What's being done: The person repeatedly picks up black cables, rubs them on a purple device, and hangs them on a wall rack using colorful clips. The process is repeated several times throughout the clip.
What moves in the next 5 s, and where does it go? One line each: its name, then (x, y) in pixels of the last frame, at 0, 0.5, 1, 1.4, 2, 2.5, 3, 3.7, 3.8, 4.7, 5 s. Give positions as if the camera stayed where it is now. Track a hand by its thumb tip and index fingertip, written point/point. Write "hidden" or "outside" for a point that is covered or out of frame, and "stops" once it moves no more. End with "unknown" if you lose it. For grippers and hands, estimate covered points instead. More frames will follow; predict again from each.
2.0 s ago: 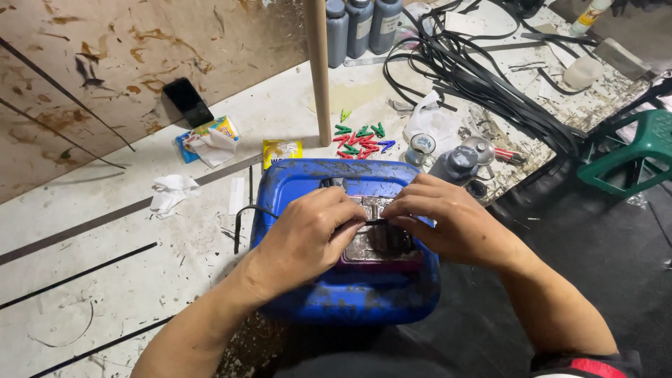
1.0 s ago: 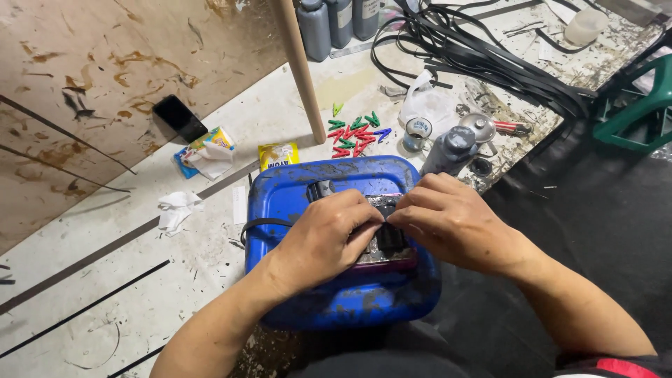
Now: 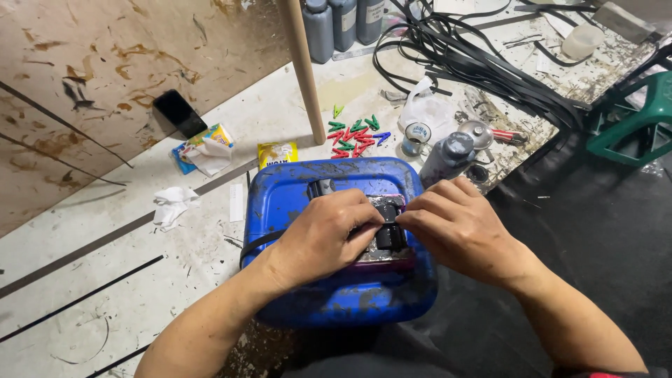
black cable strip: (262, 240) (390, 223) (392, 224) (399, 223) (393, 223) (396, 222) (394, 222) (408, 221) (408, 218) (412, 220) (406, 221)
right hand: (407, 219)/(405, 222) (406, 222)/(405, 221) (409, 221)/(408, 222) (422, 223)/(423, 221) (410, 221)/(413, 221) (415, 221)/(415, 222) (410, 222)/(412, 222) (438, 224)/(441, 227) (433, 226)/(436, 223) (433, 220)/(440, 219) (429, 219)/(430, 222)

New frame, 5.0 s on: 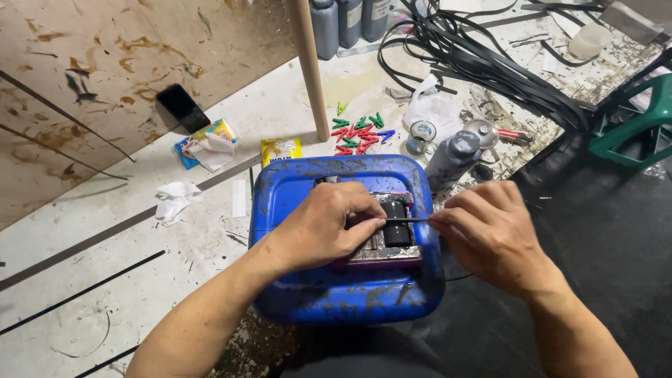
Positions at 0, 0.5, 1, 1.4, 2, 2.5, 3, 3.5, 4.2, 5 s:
black cable strip: (412, 219) (417, 222) (428, 222) (443, 222) (469, 226) (480, 253) (378, 368) outside (181, 343) (113, 311)
left hand: (382, 221)/(382, 222) (381, 223)/(382, 223) (390, 222)/(391, 219) (403, 222)/(403, 220) (422, 220)/(423, 222) (420, 242)/(405, 244) outside outside outside (48, 352)/(51, 349)
right hand: (435, 218)/(436, 221) (442, 221)/(443, 223) (459, 219)/(461, 223) (470, 222)/(474, 226) (496, 231)/(503, 232) (501, 260)/(510, 261) (387, 374)/outside outside (164, 361)/(170, 355) (132, 303)/(134, 299)

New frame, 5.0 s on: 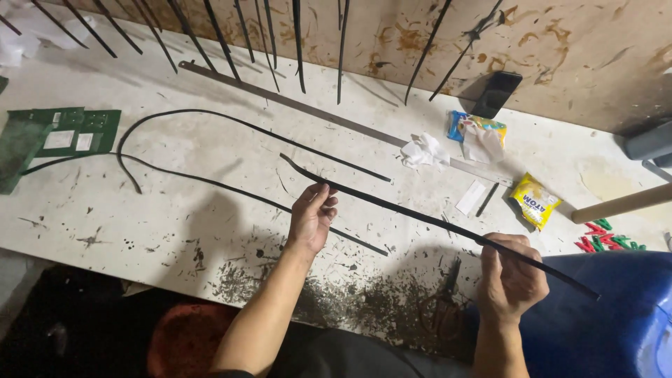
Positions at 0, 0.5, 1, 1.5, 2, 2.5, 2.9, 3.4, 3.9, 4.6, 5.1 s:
black cable strip: (430, 220) (411, 228) (294, 372) outside outside outside outside outside hidden hidden hidden
left hand: (328, 189)/(326, 187) (274, 234)/(276, 234) outside outside outside outside outside outside unknown
right hand: (489, 244)/(498, 244) (462, 233)/(469, 237) (304, 377)/(313, 376) outside outside (221, 273)/(218, 242) (230, 278)/(225, 248) unknown

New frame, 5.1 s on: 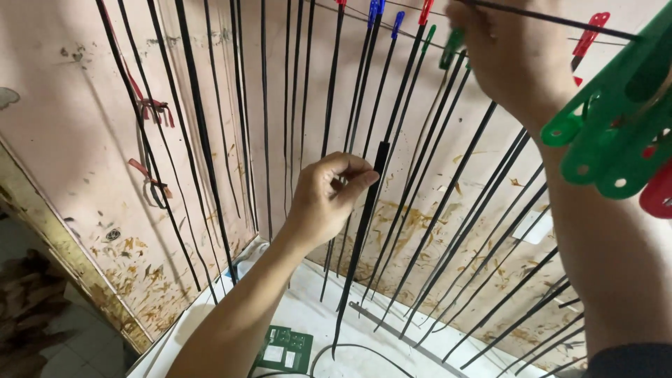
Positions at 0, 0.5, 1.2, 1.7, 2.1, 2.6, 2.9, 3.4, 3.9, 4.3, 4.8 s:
black cable strip: (357, 247) (359, 209) (372, 204) (374, 195) (373, 196) (373, 196) (374, 197) (363, 194) (308, 175) (282, 166) (270, 149)
green plastic clip: (452, 47) (437, 44) (419, 39) (416, 42) (415, 42) (414, 42) (416, 44) (411, 39) (324, 2) outside outside
left hand: (372, 181)/(374, 178) (379, 143)/(379, 144) (396, 111)/(397, 111) (396, 103)/(395, 107) (395, 101)/(394, 104) (397, 98)/(395, 101) (398, 99)/(394, 106) (376, 111)/(378, 98) (308, 133)/(312, 120) (275, 132)/(280, 116) (276, 135)/(260, 108)
right hand: (457, 3)/(464, 26) (436, 1)/(468, 24) outside/(413, 9) outside/(411, 11) outside/(412, 9) outside/(411, 10) (405, 1)/(409, 11) outside/(408, 14) outside outside outside

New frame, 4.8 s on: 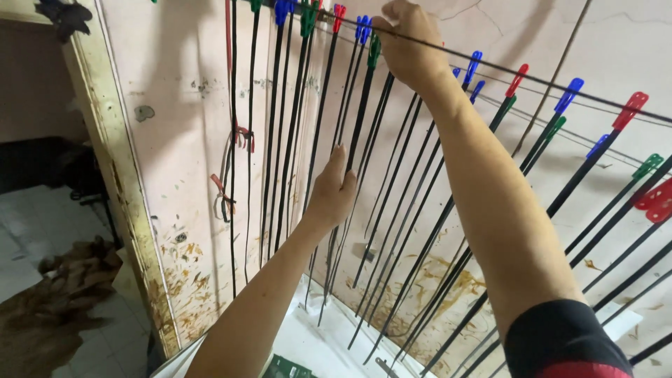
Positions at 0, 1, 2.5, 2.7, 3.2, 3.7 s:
left hand: (354, 172)/(343, 146) (382, 262)/(381, 229) outside outside outside outside
right hand: (380, 24)/(377, 21) (379, 62)/(361, 48) outside outside outside outside

